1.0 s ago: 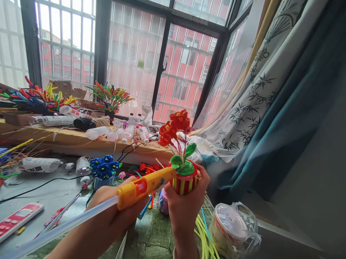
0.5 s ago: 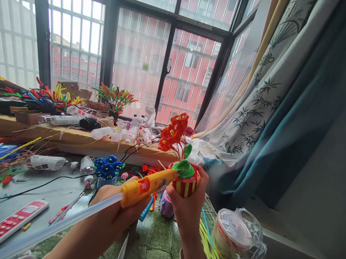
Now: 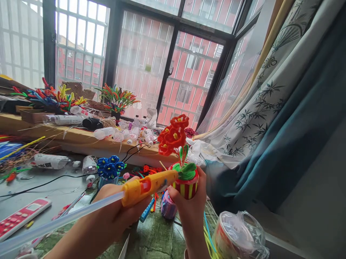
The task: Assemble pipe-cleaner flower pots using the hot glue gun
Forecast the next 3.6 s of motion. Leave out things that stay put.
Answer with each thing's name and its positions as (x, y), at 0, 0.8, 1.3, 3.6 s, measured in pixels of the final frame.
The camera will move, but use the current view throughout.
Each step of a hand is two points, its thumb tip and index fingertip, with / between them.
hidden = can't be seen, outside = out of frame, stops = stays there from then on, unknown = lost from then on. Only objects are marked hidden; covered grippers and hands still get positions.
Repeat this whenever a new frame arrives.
right hand: (171, 185)/(190, 167) (171, 192)/(181, 173) (175, 195)/(177, 179) (175, 195)/(180, 168)

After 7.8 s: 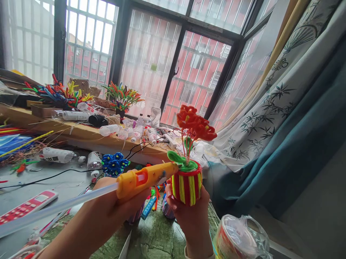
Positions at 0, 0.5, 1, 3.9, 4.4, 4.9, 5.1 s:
yellow hot glue gun: (143, 180) (141, 181) (139, 181) (170, 256) outside stops
red pipe-cleaner flowers in red-yellow striped pot: (188, 164) (188, 164) (187, 164) (209, 162) (206, 164) (184, 166) (167, 169)
left hand: (143, 193)/(131, 211) (145, 192)/(135, 211) (144, 194)/(135, 210) (133, 248)/(144, 230) unknown
right hand: (193, 178)/(177, 177) (197, 179)/(173, 179) (195, 176)/(171, 181) (215, 181)/(196, 179) (188, 185)/(195, 170) (163, 185)/(181, 176) (147, 189)/(169, 178)

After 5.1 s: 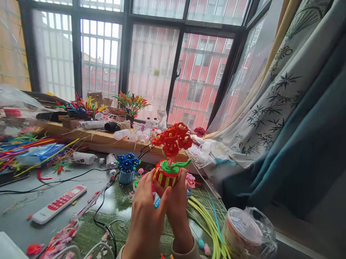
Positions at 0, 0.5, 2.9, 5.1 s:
red pipe-cleaner flowers in red-yellow striped pot: (169, 163) (155, 169) (122, 182) (122, 182)
left hand: (164, 188)/(155, 170) (157, 185)/(149, 170) unknown
right hand: (154, 179)/(172, 171) (140, 194)/(153, 174) (165, 198)/(164, 196) (167, 182)/(164, 188)

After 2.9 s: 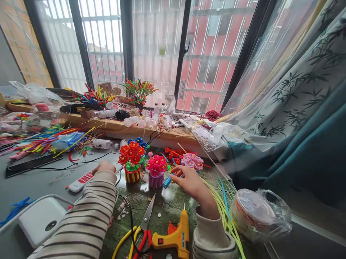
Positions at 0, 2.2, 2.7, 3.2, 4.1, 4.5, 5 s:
blue pipe-cleaner flowers in light blue pot: (141, 146) hidden (127, 133) (102, 113) (150, 144) stops
right hand: (171, 177)/(170, 176) (171, 163)/(170, 168) (169, 164)/(168, 169) (166, 164)/(165, 170) (167, 183)/(165, 153) (143, 196)/(159, 160) unknown

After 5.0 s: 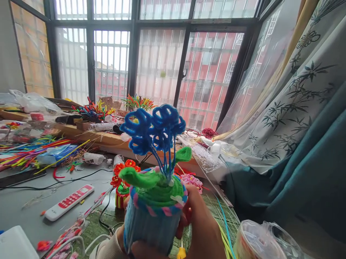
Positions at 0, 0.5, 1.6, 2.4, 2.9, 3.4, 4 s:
blue pipe-cleaner flowers in light blue pot: (159, 178) (160, 178) (180, 177) (196, 196) (201, 189) (187, 182) (177, 185)

